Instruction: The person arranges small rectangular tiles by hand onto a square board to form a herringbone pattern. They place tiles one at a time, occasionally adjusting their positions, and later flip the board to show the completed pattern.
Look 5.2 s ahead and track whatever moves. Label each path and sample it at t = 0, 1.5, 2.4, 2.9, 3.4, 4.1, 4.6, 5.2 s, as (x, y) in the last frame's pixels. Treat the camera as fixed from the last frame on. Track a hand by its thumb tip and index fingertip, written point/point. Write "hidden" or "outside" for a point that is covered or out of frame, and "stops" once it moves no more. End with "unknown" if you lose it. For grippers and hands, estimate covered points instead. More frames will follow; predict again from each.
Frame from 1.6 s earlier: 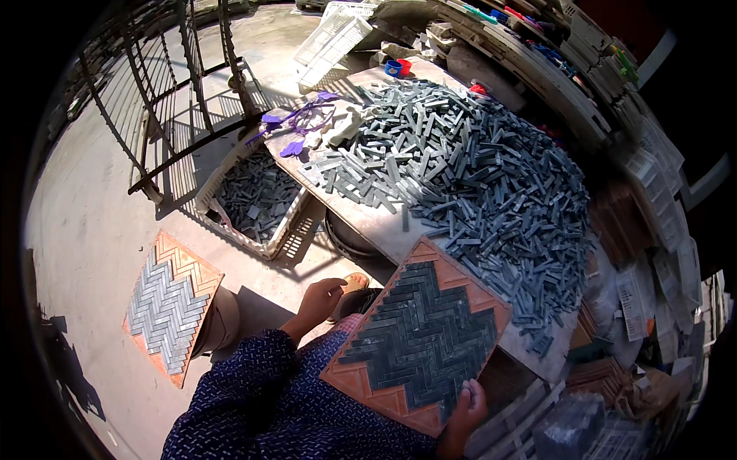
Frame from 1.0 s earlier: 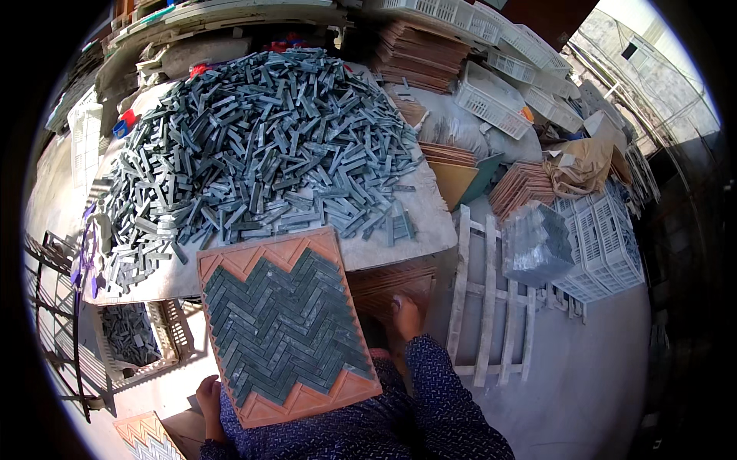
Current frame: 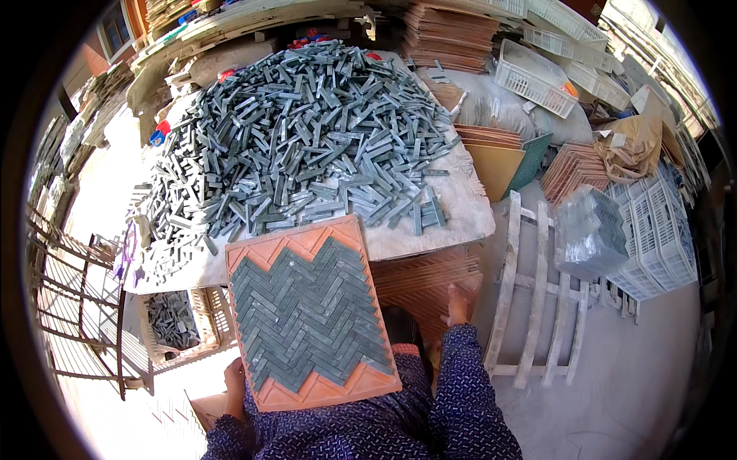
orange herringbone mold board: hidden hidden (484, 336) (542, 293) (320, 233) (270, 245) (310, 308) (308, 345)
left hand: (244, 364)/(245, 360) (262, 364)/(266, 361) (247, 354)/(251, 349) (270, 339)/(291, 329) (247, 358)/(265, 321) (212, 364)/(228, 320) (240, 365)/(248, 366) (251, 393)/(254, 404)
right hand: (450, 286)/(457, 296) (447, 283)/(461, 281) (508, 354)/(513, 339) (576, 371)/(574, 340) (406, 383)/(413, 311) (451, 366)/(414, 283) (398, 323)/(392, 296) (394, 381)/(396, 373)

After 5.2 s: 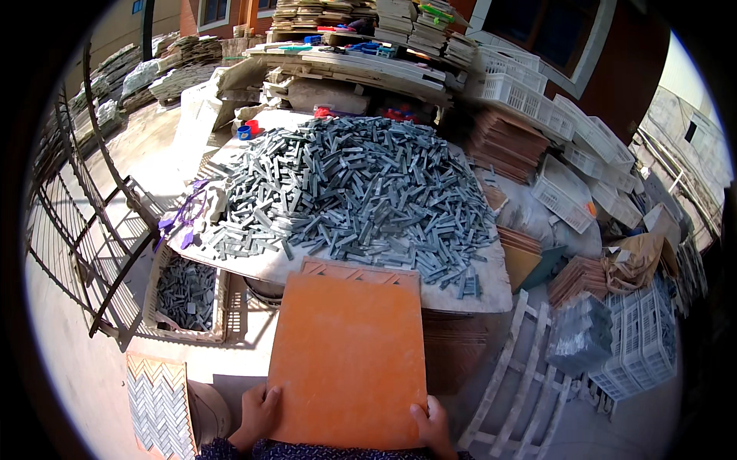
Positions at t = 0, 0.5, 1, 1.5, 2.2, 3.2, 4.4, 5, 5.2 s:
orange herringbone mold board: (348, 361) (373, 291) (390, 208) (390, 217) (353, 342) stops
left hand: (275, 388)/(271, 401) (271, 256)/(292, 272) (298, 170)/(303, 207) (294, 187)/(304, 227) (292, 361)/(279, 362) (298, 329)/(287, 305) (314, 273)/(313, 252) (312, 286)/(311, 266) (304, 300)/(293, 283)
right hand: (411, 407)/(412, 402) (492, 296)/(458, 306) (498, 212)/(471, 243) (498, 231)/(466, 243) (409, 379)/(423, 356) (403, 325)/(421, 306) (396, 290)/(404, 272) (392, 296)/(401, 279) (405, 318)/(420, 304)

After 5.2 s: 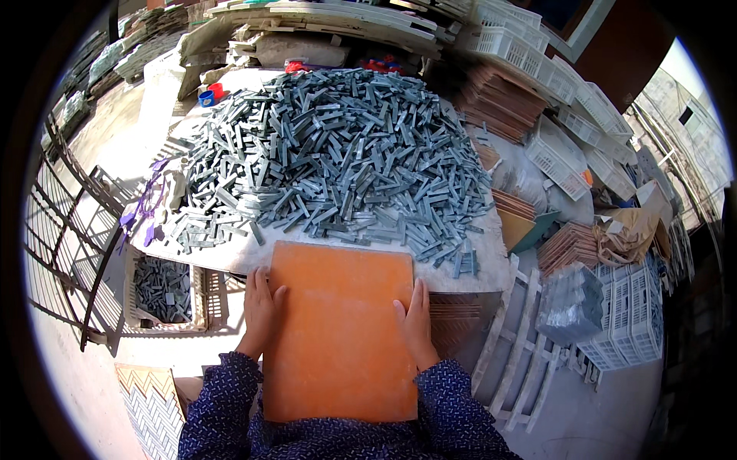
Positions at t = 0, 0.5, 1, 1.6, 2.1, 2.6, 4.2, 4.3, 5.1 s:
orange herringbone mold board: hidden hidden (347, 330) (336, 324) (338, 324) (351, 252) (349, 163) stops
orange herringbone mold board: (341, 333) (344, 333) hidden hidden hidden (329, 338) (331, 322) (331, 321) (337, 317)
left hand: (281, 287)/(268, 268) (285, 294)/(293, 289) (253, 331)/(267, 314) (254, 316)/(259, 295) (277, 373)/(257, 333) (186, 241)/(204, 175) (261, 371)/(243, 337) (266, 371)/(246, 336) (301, 388)/(284, 350)
right hand: (395, 299)/(411, 282) (398, 313)/(391, 303) (429, 322)/(420, 303) (403, 327)/(400, 308) (391, 375)/(412, 340) (485, 297)/(500, 228) (354, 366)/(367, 319) (350, 364)/(362, 316) (314, 367)/(315, 324)

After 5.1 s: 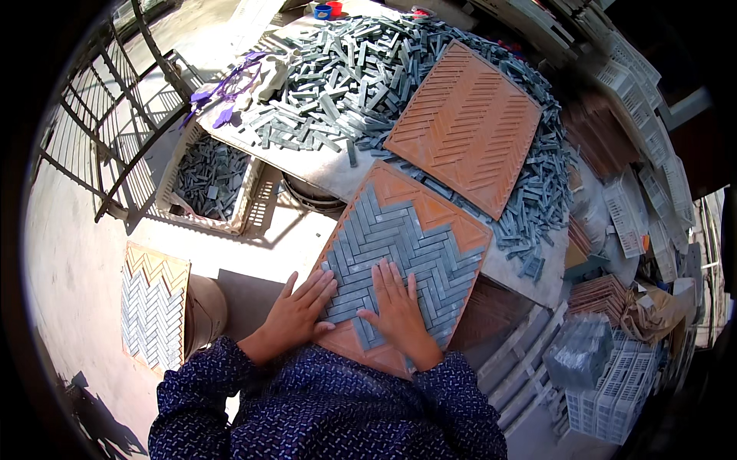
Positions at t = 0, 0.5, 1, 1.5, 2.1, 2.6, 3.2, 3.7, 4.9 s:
small gray rectangular tile: hidden hidden hidden hidden hidden (404, 288) (334, 332) (331, 326) hidden
left hand: (333, 327)/(334, 282) (349, 314)/(349, 262) (389, 279)/(391, 225) (413, 279)/(419, 233) (410, 284)/(413, 240) (284, 285)/(286, 263) (291, 311)/(295, 298) (311, 338)/(318, 331) (335, 351)/(344, 315)
right hand: (358, 310)/(378, 267) (397, 325)/(416, 288) (400, 320)/(414, 291) (427, 242)/(425, 228) (402, 204)/(402, 201) (387, 293)/(394, 284) (349, 338)/(346, 325) (345, 332)/(342, 323) (416, 222)/(418, 226)

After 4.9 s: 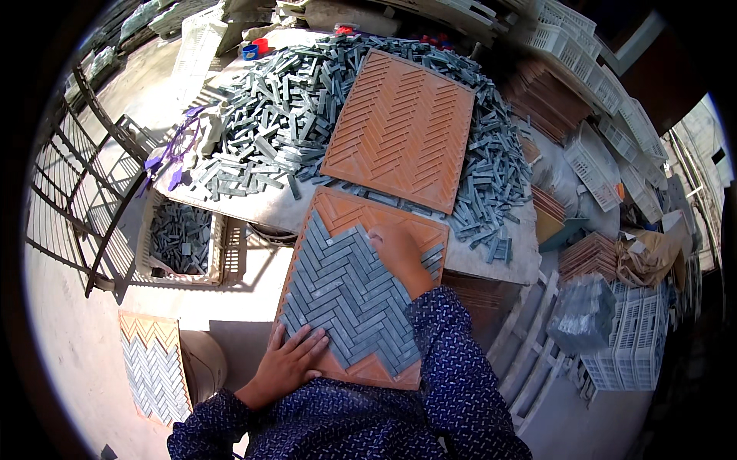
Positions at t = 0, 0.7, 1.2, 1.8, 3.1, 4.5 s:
small gray rectangular tile: hidden hidden (400, 232) (362, 366) hidden hidden
left hand: (324, 376)/(324, 340) (323, 375)/(322, 338) (321, 374)/(321, 338) (323, 373)/(323, 337) (370, 339)/(374, 301) (365, 337)/(369, 293)
right hand: (371, 237)/(375, 240) (403, 231)/(406, 227) (406, 225)/(411, 222) (377, 362)/(378, 357) (419, 235)/(416, 227) (418, 364)/(419, 362)

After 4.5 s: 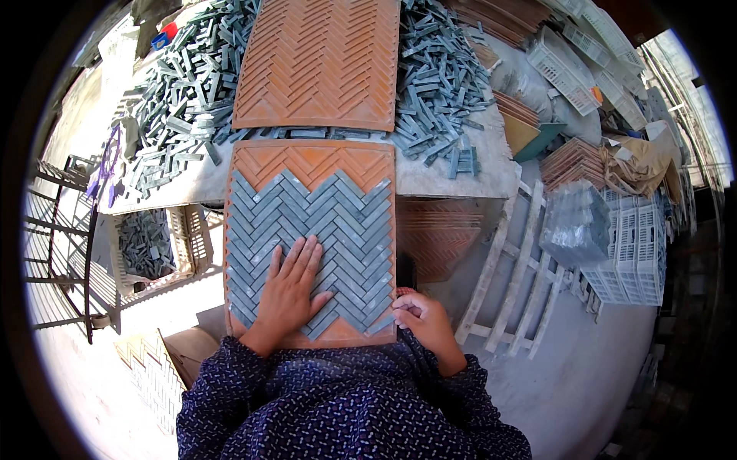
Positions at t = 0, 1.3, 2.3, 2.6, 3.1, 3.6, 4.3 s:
left hand: (327, 295)/(318, 245) (331, 293)/(318, 246) (335, 234)/(322, 185) (330, 232)/(323, 186) (346, 247)/(331, 195) (318, 229)/(300, 182) (295, 313)/(278, 269)
right hand: (395, 312)/(395, 309) (367, 197)/(364, 185) (334, 235)/(347, 189) (334, 238)/(347, 190) (379, 229)/(387, 197) (423, 276)/(427, 254) (419, 269)/(419, 250)

